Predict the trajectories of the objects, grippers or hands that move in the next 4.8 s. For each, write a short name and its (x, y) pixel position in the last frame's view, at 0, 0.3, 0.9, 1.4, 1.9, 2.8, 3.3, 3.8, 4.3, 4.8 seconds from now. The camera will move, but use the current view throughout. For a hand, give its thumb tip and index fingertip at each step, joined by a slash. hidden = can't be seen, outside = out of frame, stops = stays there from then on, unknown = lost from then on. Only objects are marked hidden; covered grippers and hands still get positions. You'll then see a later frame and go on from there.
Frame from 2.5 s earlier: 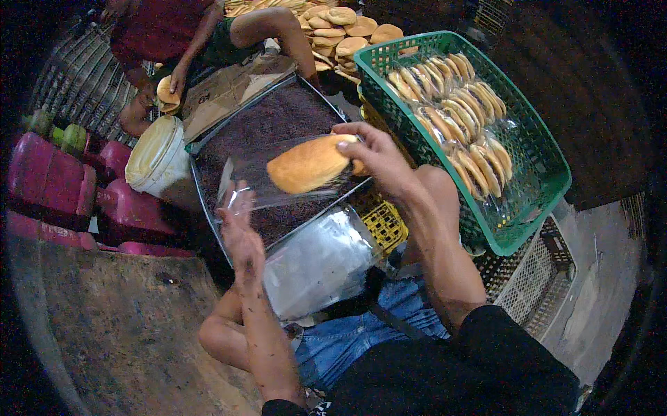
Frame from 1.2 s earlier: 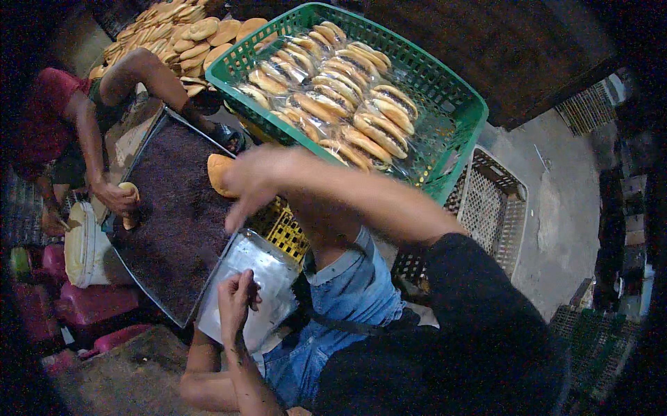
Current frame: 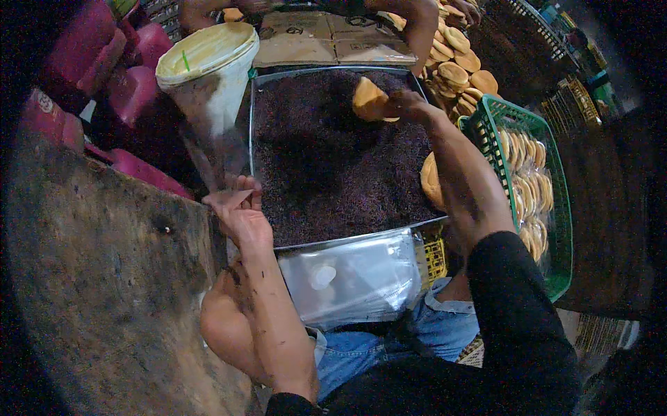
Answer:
filled bun: (371, 101) (427, 174) (434, 180) (555, 193) (529, 208) (547, 223) stops
filled bun: (431, 181) (431, 181) (431, 181) (431, 181) (431, 181) (432, 173) (429, 138) (422, 196) (497, 176) (553, 224)
clear plastic bag: (217, 151) (294, 166) (424, 179) (554, 193) (529, 208) (548, 226) stops
clear plastic bag: hidden hidden hidden hidden (348, 273) (361, 197) (306, 180) (406, 194) (496, 181) (555, 228)
left hand: (203, 194)/(231, 178) (212, 183)/(236, 170) (343, 178)/(351, 167) (438, 225)/(415, 228) (365, 265)/(349, 281) (297, 180)/(310, 186) (236, 202)/(258, 179) (382, 191)/(361, 162) (453, 181)/(455, 168) (363, 273)/(340, 283)
right hand: (385, 106)/(384, 92) (448, 154)/(444, 133) (443, 210)/(461, 194) (550, 210)/(563, 201) (527, 215)/(529, 208) (437, 189)/(450, 179) (445, 147)/(460, 114) (451, 195)/(471, 147) (494, 212)/(510, 182) (544, 182)/(551, 176)

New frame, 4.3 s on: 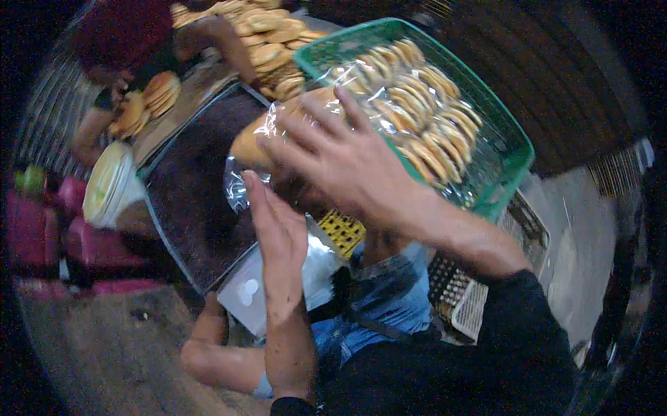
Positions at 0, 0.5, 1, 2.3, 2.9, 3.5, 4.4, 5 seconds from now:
filled bun: (287, 130) (480, 109) stops
clear plastic bag: (281, 137) (480, 111) stops
clear plastic bag: hidden (282, 270) (231, 184) (92, 280) (89, 285) (98, 330) (118, 239) (130, 208)
left hand: (236, 174)/(269, 147) (286, 271)/(274, 289) (218, 218)/(251, 214) (103, 270)/(108, 280) (106, 281)/(115, 289) (104, 320)/(115, 329) (119, 256)/(123, 259) (117, 223)/(117, 222)
right hand: (301, 165)/(283, 130) (429, 76)/(436, 64) (261, 182)/(263, 179) (221, 111)/(230, 97) (182, 138)/(192, 131) (169, 167)/(175, 159) (250, 141)/(260, 125) (258, 165)/(267, 139)

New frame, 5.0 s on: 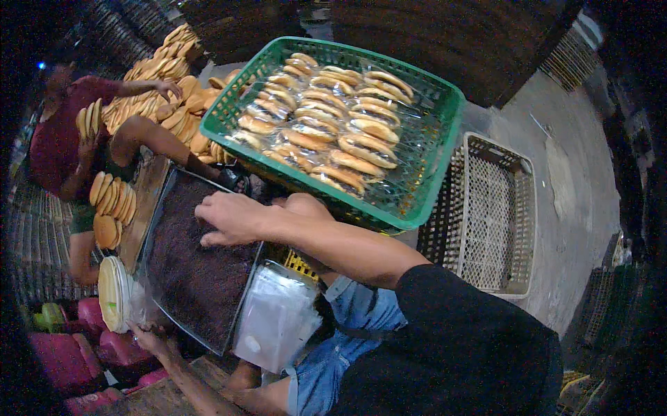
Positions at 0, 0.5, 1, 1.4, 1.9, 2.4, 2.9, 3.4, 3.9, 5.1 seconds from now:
clear plastic bag: (141, 307) (134, 336) (137, 334) (134, 323) (137, 340) (138, 352) (168, 302) (204, 306) stops
left hand: (136, 323)/(136, 322) (136, 355)/(141, 346) (146, 351)/(155, 350) (143, 348)/(147, 343) (147, 371)/(150, 358) (137, 372)/(139, 356) (145, 333)/(156, 325) (164, 313)/(175, 317) stops
right hand: (207, 242)/(205, 218) (228, 283)/(225, 263) (237, 276)/(233, 256) (241, 295)/(210, 248) (181, 300)/(165, 286) (187, 268)/(165, 252) (231, 225)/(233, 209) (220, 292)/(223, 278) (229, 298)/(226, 286) (233, 298)/(229, 284)

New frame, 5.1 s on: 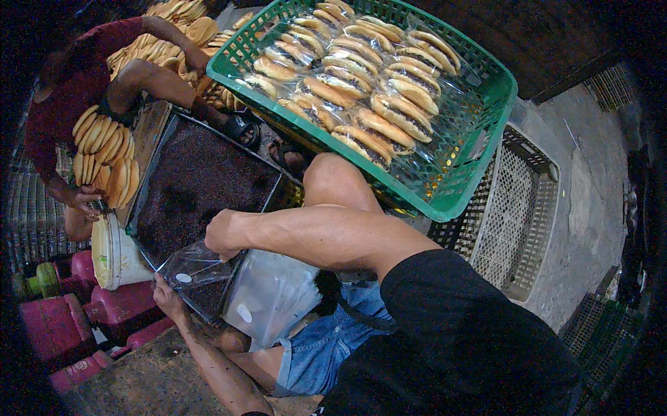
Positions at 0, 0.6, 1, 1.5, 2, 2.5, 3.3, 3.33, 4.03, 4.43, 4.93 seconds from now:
clear plastic bag: (196, 268) (192, 267) (192, 267) (185, 262) (183, 263) (191, 271) hidden hidden hidden hidden hidden
left hand: (156, 273)/(170, 276) (154, 276)/(169, 275) (152, 273)/(168, 275) (141, 268)/(164, 267) (149, 276)/(166, 273) (166, 228)/(181, 229) (217, 167)/(227, 172) (218, 166)/(228, 171) (229, 157)/(236, 161) stops
right hand: (227, 263)/(224, 247) (216, 262)/(185, 236) (219, 266)/(209, 245) (224, 261)/(214, 243) (205, 262)/(196, 234) (192, 255)/(188, 229) (149, 236)/(154, 230) (149, 235)/(156, 228) (153, 218)/(161, 195) (149, 212)/(159, 207) (157, 215)/(154, 205)

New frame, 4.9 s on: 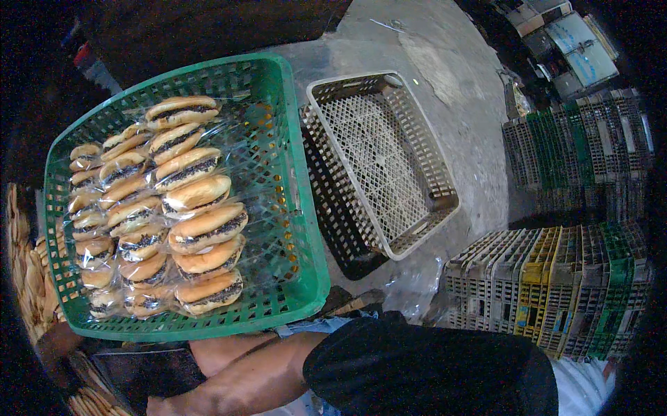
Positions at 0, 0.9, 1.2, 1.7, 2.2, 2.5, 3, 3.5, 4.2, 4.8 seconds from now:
left hand: (152, 364)/(154, 357) outside outside outside outside outside outside outside outside outside
right hand: outside outside outside (247, 415)/outside outside (216, 392)/(196, 371) (192, 414)/(178, 399) outside outside (145, 396)/(136, 370)

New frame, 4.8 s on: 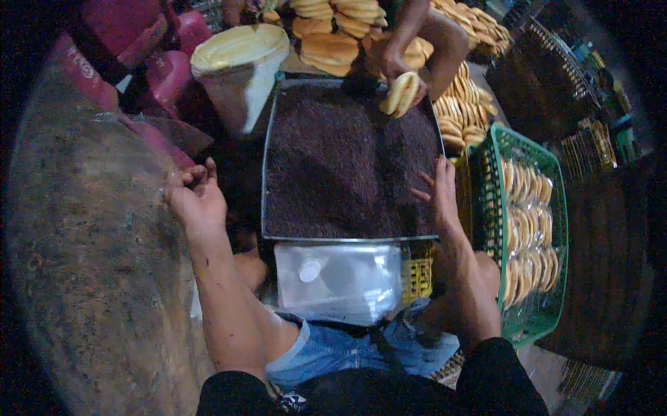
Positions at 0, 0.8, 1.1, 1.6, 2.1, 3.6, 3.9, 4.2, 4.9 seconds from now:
filled bun: (401, 94) (385, 116) (394, 138) (443, 190) (472, 217) hidden (532, 303) stops
clear plastic bag: (156, 146) (322, 167) (287, 162) (305, 161) (319, 166) hidden (532, 304) stops
clear plastic bag: hidden hidden hidden hidden hidden (350, 279) (383, 262) (362, 184) (321, 141)
left hand: (174, 169)/(182, 171) (234, 123)/(256, 158) (198, 144)/(230, 159) (237, 137)/(266, 159) (252, 137)/(281, 142) (360, 283)/(334, 283) (415, 261)/(389, 269) (404, 220)/(385, 227) (277, 110)/(277, 126)
right hand: (441, 158)/(439, 157) (370, 135)/(409, 130) (399, 145)/(414, 143) (474, 189)/(470, 169) (509, 211)/(502, 183) (536, 291)/(536, 296) (550, 244)/(550, 239) (423, 205)/(421, 202) (388, 149)/(393, 154)

